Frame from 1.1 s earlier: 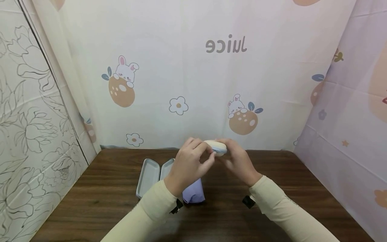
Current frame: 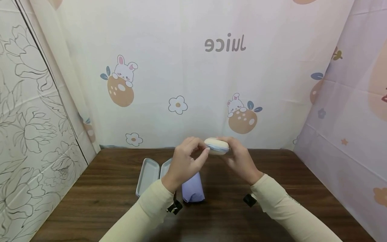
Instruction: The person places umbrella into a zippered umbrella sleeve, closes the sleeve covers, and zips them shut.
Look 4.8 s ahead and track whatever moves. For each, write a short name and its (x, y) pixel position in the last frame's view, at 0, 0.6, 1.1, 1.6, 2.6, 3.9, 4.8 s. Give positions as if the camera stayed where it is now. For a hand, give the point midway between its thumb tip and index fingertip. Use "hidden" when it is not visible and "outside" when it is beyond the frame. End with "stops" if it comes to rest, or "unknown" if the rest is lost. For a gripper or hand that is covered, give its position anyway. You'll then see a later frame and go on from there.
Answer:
left hand: (213, 151) (212, 148) (211, 147) (210, 147) (206, 147) (206, 149) (202, 146)

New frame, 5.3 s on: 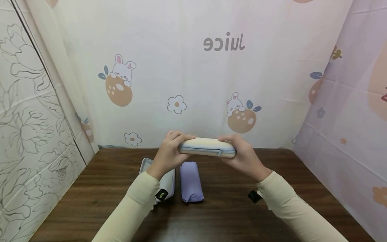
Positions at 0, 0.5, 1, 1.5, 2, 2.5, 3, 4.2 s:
left hand: (200, 146) (201, 147) (206, 150) (222, 158) (224, 158) (223, 156) (223, 153) (216, 152)

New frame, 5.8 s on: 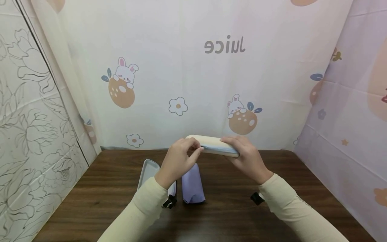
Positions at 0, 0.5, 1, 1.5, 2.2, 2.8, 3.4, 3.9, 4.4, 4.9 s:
left hand: (206, 151) (206, 152) (200, 149) (195, 146) (191, 144) (189, 143) (187, 142) (190, 142) (198, 143) (205, 143)
right hand: (229, 148) (228, 149) (230, 148) (234, 147) (234, 147) (232, 147) (232, 147) (235, 147) stops

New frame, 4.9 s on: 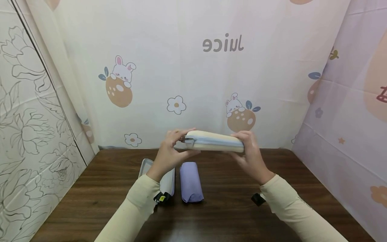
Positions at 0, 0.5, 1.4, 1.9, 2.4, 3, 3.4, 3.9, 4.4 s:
cream zippered umbrella case: (214, 142) (213, 146) stops
left hand: (203, 142) (208, 148) (213, 150) (213, 150) (220, 153) (224, 157) (221, 154) stops
right hand: (235, 144) (230, 147) (220, 149) stops

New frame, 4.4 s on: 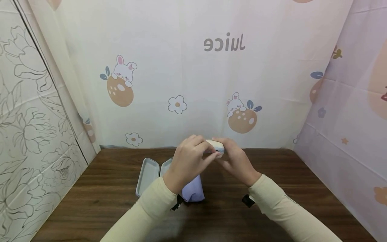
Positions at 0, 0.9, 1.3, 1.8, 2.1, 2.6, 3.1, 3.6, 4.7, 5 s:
left hand: (222, 155) (216, 153) (216, 154) (214, 151) (210, 149) (211, 149) (210, 150) (208, 149) (207, 147) (206, 147)

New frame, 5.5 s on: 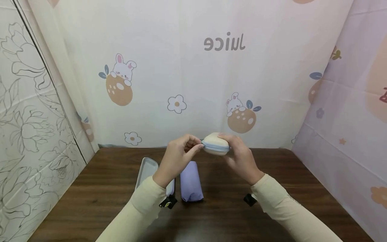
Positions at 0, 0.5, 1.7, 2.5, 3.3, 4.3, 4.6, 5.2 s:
cream zippered umbrella case: (215, 144) (216, 144) (215, 147) (214, 149) (218, 154) (223, 175) stops
left hand: (208, 147) (206, 146) (202, 142) (213, 147) (218, 155) (227, 179) stops
right hand: (226, 145) (227, 146) (226, 151) (224, 153) (237, 149) (235, 172) (235, 174) (235, 175)

